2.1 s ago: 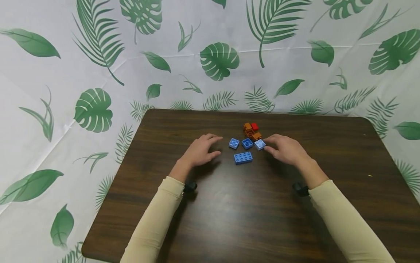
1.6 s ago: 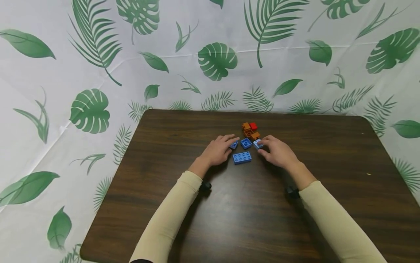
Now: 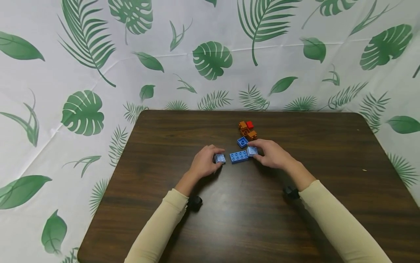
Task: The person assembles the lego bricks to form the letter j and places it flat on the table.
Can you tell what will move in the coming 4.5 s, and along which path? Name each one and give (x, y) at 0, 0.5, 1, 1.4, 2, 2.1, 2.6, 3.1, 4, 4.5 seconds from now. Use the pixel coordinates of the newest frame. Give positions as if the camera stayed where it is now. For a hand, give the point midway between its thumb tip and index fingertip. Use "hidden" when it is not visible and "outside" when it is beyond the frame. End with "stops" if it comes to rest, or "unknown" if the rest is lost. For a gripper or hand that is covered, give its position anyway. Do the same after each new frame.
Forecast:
light blue square lego brick: (220, 158) (220, 159) (221, 158) (221, 158) (226, 152) (227, 152) stops
left hand: (226, 157) (226, 159) (226, 158) (227, 158) (231, 152) (233, 152) (236, 153) stops
right hand: (252, 151) (247, 153) (247, 154) (247, 155) (247, 154) (247, 154) (247, 154) (246, 155) (246, 154) (246, 145)

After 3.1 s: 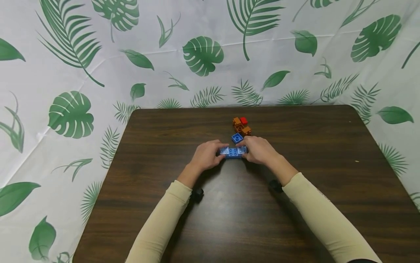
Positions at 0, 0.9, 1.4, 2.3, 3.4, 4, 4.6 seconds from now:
blue square lego brick: (237, 138) (237, 138) (236, 138) (240, 140) (247, 139) (246, 140) (243, 146)
right hand: (240, 151) (240, 151) (240, 141) (241, 141) (248, 135) (247, 140) (243, 146)

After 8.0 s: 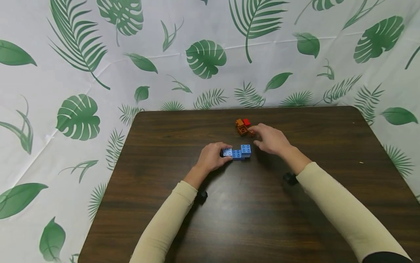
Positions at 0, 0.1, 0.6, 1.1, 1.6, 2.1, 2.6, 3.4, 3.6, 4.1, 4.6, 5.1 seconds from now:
orange square lego brick: (251, 130) (252, 131) (252, 131) (255, 132) (258, 132) (260, 131) (256, 132) (246, 145) stops
right hand: (253, 137) (254, 134) (255, 133) (256, 133) (259, 133) (262, 131) (257, 128) (246, 145) stops

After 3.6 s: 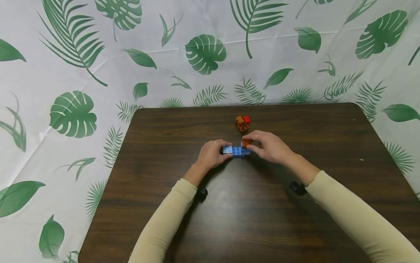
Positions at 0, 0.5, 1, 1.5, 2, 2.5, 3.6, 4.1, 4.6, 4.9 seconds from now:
right hand: (247, 143) (246, 145) (247, 144) (246, 144) (246, 143) (246, 144) (246, 144) (245, 144) (246, 138) (250, 131)

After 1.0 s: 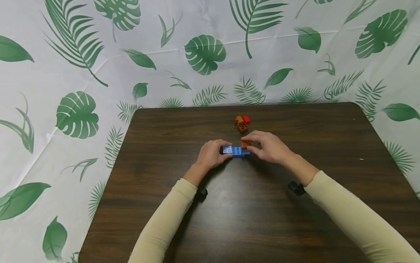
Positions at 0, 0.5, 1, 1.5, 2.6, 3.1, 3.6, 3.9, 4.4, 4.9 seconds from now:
right hand: (246, 144) (246, 144) (246, 144) (246, 144) (245, 144) (245, 144) (245, 139) (249, 132) stops

